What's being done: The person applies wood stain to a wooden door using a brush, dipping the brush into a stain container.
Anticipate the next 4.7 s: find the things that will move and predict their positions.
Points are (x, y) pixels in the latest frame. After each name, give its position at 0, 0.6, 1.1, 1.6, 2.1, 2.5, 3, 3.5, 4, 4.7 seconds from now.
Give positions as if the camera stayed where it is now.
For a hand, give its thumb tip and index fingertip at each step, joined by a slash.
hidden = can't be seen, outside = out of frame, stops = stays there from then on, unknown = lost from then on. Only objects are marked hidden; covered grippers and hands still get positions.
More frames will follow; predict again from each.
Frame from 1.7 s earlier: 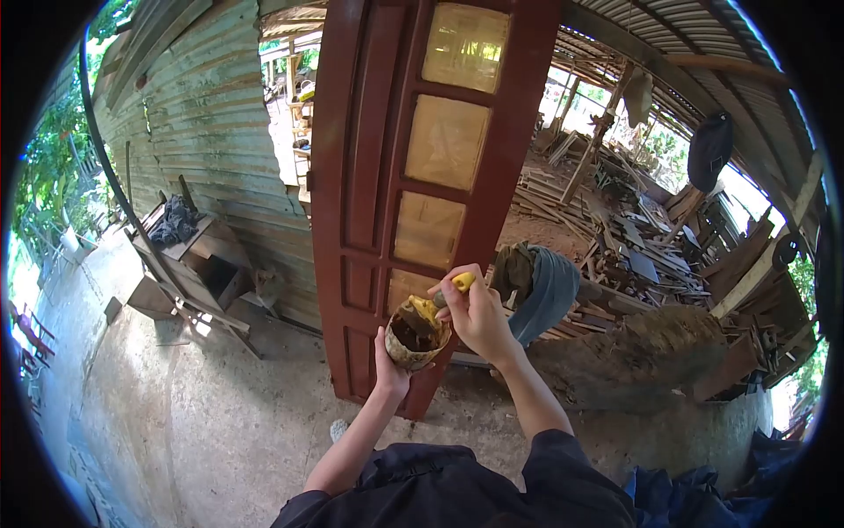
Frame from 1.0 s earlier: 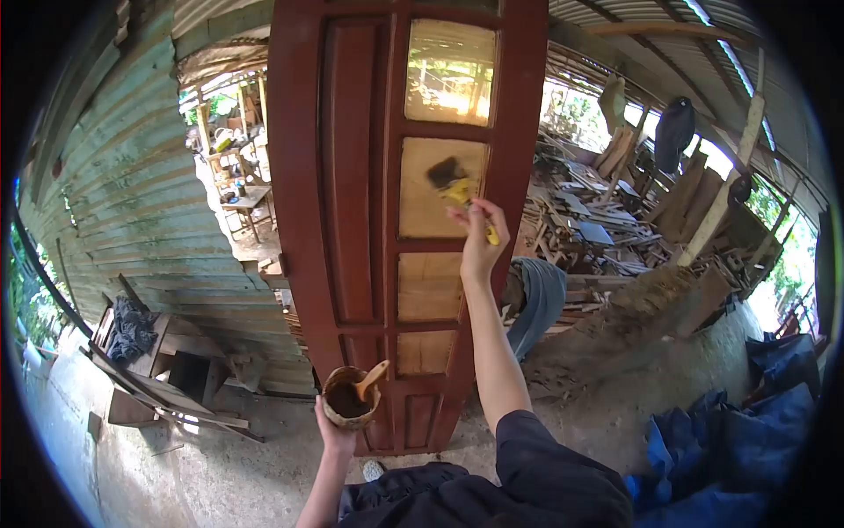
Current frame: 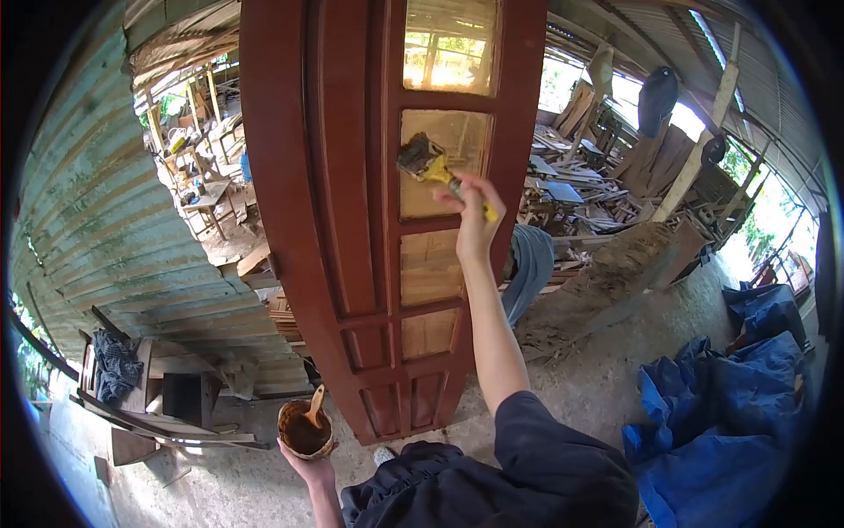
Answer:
round stain container: (305, 429) (308, 433) (313, 429) (320, 423) (328, 424) (328, 423) (316, 440) (320, 433) (325, 427) (326, 427)
yellow-handled paintbrush: (446, 176) (448, 185) (483, 241) (457, 276) (413, 294) (390, 217) (403, 311) (433, 295) (448, 287) (477, 289)
small wooden-handled brush: (315, 405) (317, 412) (323, 407) (335, 401) (342, 402) (342, 402) (325, 417) (332, 412) (337, 406) (340, 407)
left hand: (279, 442)/(292, 419) (282, 445)/(294, 423) (285, 440)/(299, 420) (292, 431)/(307, 412) (298, 433)/(312, 413) (303, 432)/(313, 413) (293, 450)/(301, 429) (296, 442)/(305, 423) (305, 431)/(310, 414) (304, 432)/(310, 415)
right hand: (468, 183)/(457, 176) (473, 188)/(462, 182) (487, 245)/(484, 237) (461, 279)/(455, 274) (421, 303)/(417, 296) (396, 234)/(389, 225) (411, 316)/(408, 311) (443, 300)/(438, 296) (466, 289)/(460, 284) (489, 290)/(482, 286)

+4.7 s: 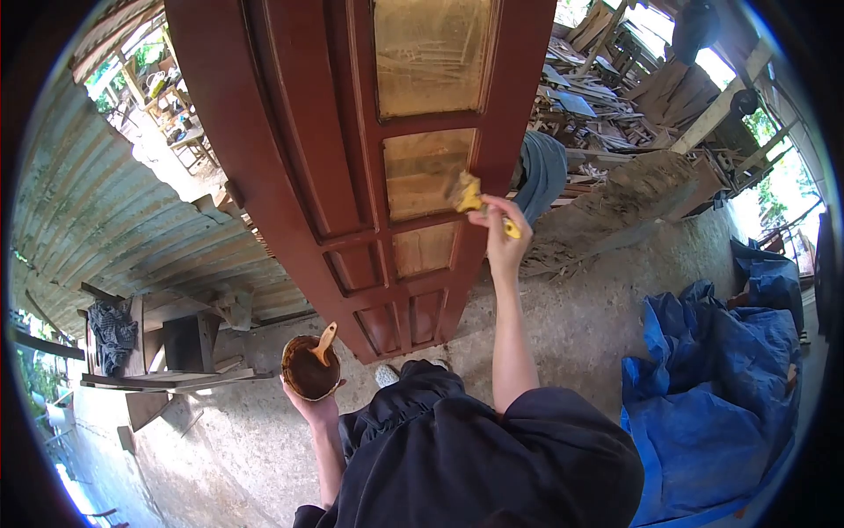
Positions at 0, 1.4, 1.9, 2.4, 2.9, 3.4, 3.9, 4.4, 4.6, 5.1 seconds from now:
round stain container: (311, 368) (312, 360) (316, 356) (321, 355) (315, 362) (311, 368) (320, 374) (359, 388) (381, 393) (432, 415)
yellow-handled paintbrush: (480, 203) (479, 181) (473, 211) (444, 226) (427, 241) (411, 267) (414, 258) (444, 241) (432, 270) (422, 275)
small wooden-handled brush: (324, 343) (326, 335) (331, 332) (338, 332) (330, 337) (325, 344) (333, 347) (368, 358) (388, 360) (431, 385)
left hand: (288, 377)/(294, 355) (287, 371)/(300, 347) (287, 366)/(302, 342) (295, 365)/(301, 343) (295, 369)/(302, 349) (289, 376)/(299, 355) (294, 385)/(308, 363) (330, 409)/(340, 380) (353, 417)/(359, 387) (410, 441)/(410, 410)
right hand: (494, 205)/(486, 200) (493, 191)/(489, 179) (477, 216)/(474, 208) (452, 233)/(449, 226) (437, 253)/(433, 249) (423, 287)/(415, 276) (431, 278)/(419, 270) (459, 256)/(447, 251) (447, 277)/(438, 275) (435, 283)/(426, 280)

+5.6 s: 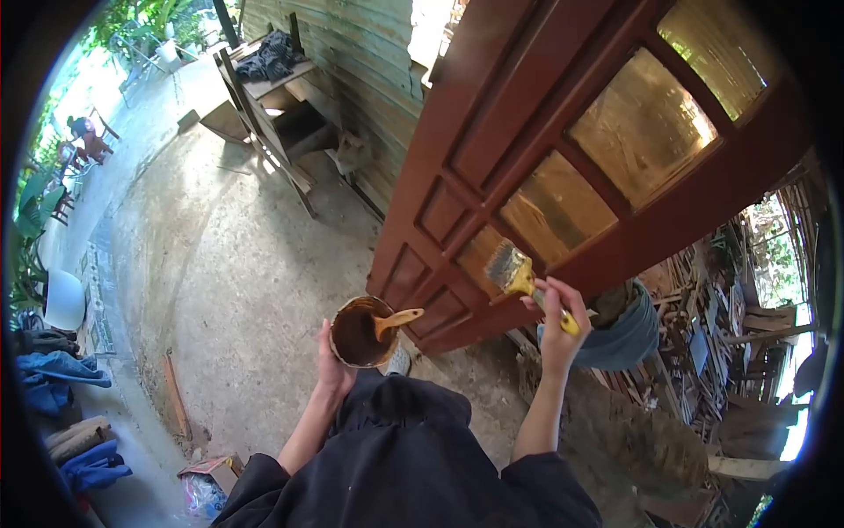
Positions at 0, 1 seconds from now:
round stain container: (364, 333) (290, 259)
yellow-handled paintbrush: (530, 285) (323, 254)
small wooden-handled brush: (396, 321) (322, 235)
left hand: (324, 321)/(357, 312) (254, 256)/(288, 242)
right hand: (551, 291)/(545, 283) (312, 258)/(351, 209)

